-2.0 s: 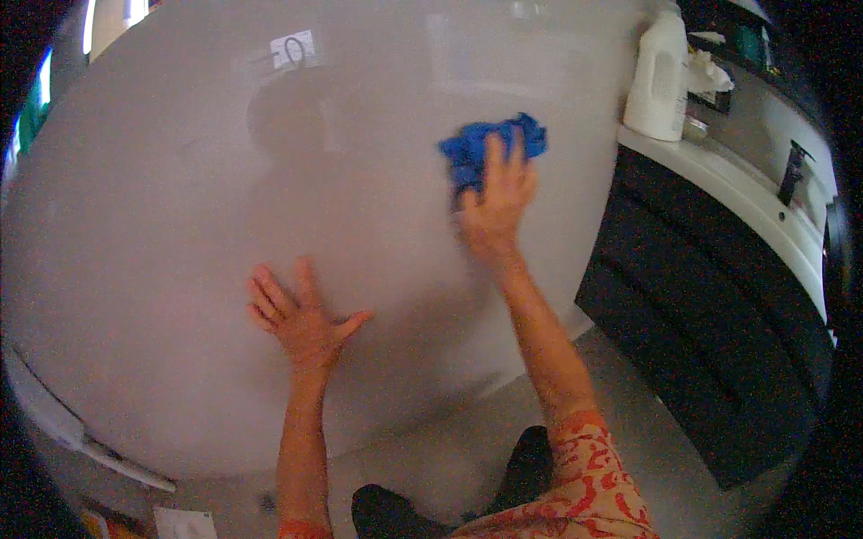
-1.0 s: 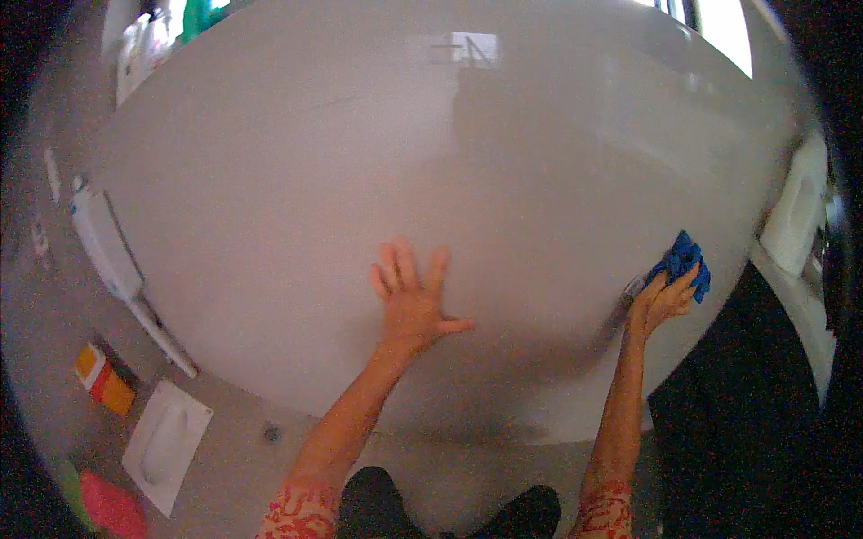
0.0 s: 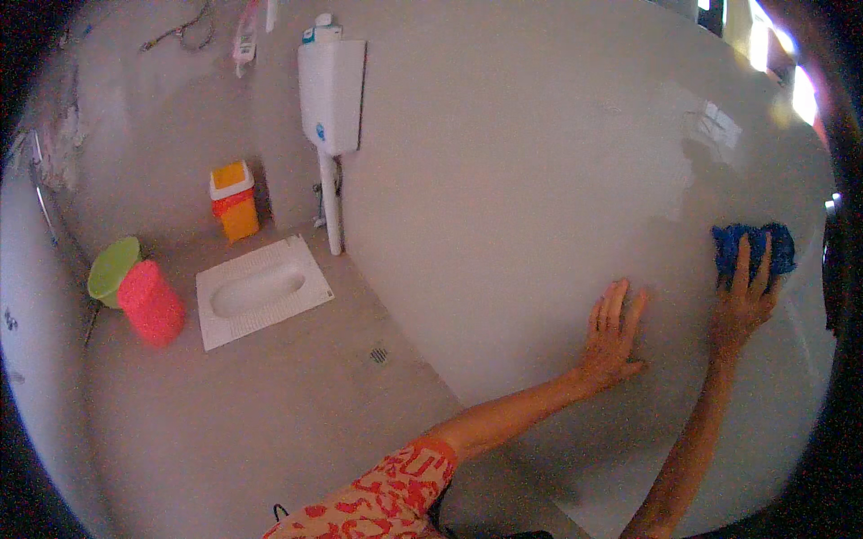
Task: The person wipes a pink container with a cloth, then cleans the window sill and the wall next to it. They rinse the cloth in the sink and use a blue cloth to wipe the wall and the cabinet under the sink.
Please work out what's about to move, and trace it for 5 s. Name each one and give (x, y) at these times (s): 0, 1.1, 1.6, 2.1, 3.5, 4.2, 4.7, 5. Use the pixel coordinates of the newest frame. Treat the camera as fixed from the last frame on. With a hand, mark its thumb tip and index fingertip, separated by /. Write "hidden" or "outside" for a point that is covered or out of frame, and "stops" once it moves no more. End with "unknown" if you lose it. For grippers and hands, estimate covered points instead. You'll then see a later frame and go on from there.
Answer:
blue cloth: (754, 253) (631, 203) (548, 142) (652, 144) (606, 198) (571, 195) (539, 210) (510, 136)
left hand: (640, 354)/(643, 294) (630, 231)/(625, 186) (567, 158)/(545, 131) (659, 164)/(675, 140) (600, 215)/(614, 187) (572, 212)/(574, 185) (533, 223)/(547, 211) (506, 145)/(512, 133)
right hand: (737, 270)/(748, 233) (702, 249)/(718, 229) (690, 259)/(709, 238) (715, 273)/(730, 251) (709, 265)/(724, 244) (670, 213)/(678, 190) (570, 166)/(574, 137) (514, 170)/(515, 147)

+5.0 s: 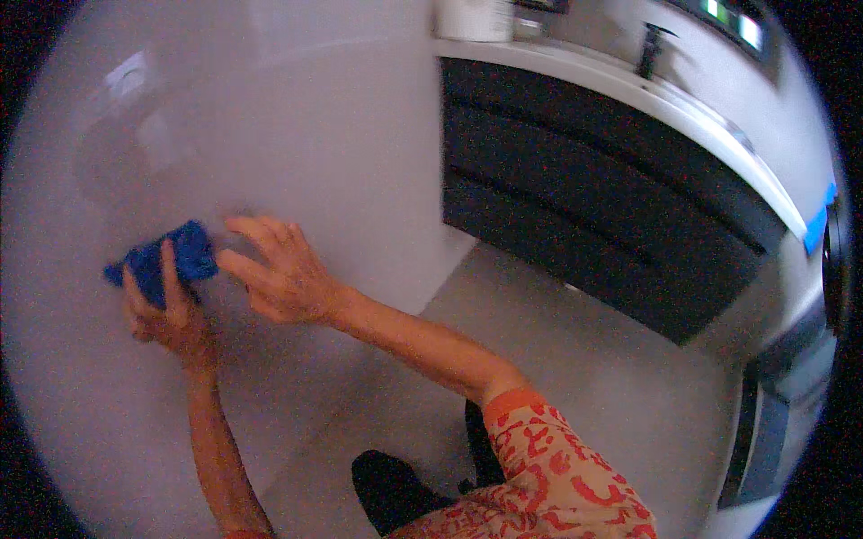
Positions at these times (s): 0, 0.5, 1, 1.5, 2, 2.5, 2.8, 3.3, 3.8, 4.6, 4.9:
blue cloth: (164, 264) (139, 432) (644, 121) (713, 173) (634, 145) (697, 207) (692, 222) (686, 240) (651, 227) (597, 269) (641, 178)
left hand: (173, 283)/(166, 256) (134, 436)/(127, 419) (530, 143)/(498, 50) (592, 86)/(591, 54) (543, 73)/(545, 41) (579, 77)/(573, 45) (608, 91)/(603, 57) (606, 100)/(605, 61) (577, 181)/(569, 142) (567, 180)/(562, 139) (567, 177)/(562, 136)
right hand: (256, 282)/(225, 258) (168, 476)/(135, 452) (625, 155)/(631, 124) (698, 190)/(707, 173) (626, 171)/(635, 154) (688, 226)/(692, 202) (659, 231)/(678, 213) (660, 251)/(677, 238) (627, 244)/(632, 226) (602, 291)/(600, 284) (640, 206)/(642, 182)

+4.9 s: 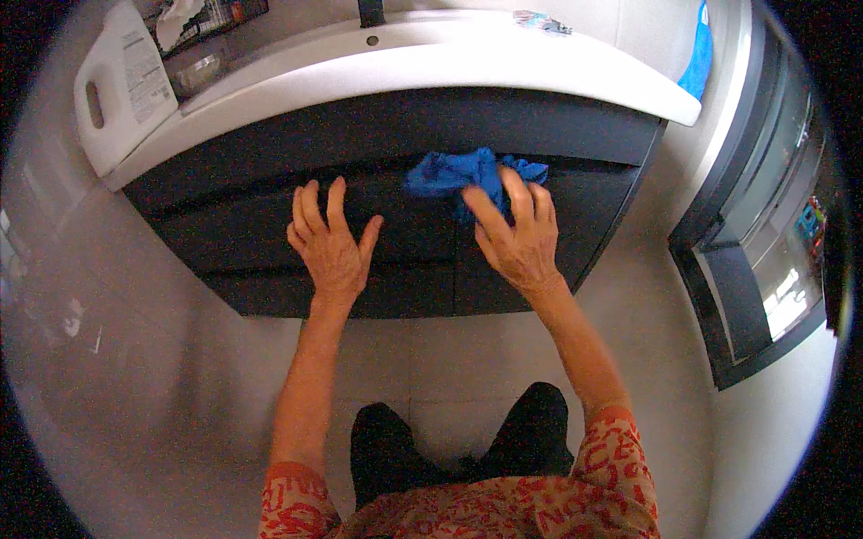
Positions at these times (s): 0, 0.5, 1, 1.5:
blue cloth: (472, 179) (450, 178) (553, 333) (659, 412)
dark cabinet door: (539, 244) (529, 274) (536, 365) (597, 343)
left hand: (375, 218)/(338, 180) (369, 225)/(328, 191) (373, 228)/(328, 198) (414, 361)/(400, 329)
right hand: (484, 215)/(470, 191) (476, 222)/(458, 174) (570, 387)/(557, 337) (642, 459)/(656, 426)

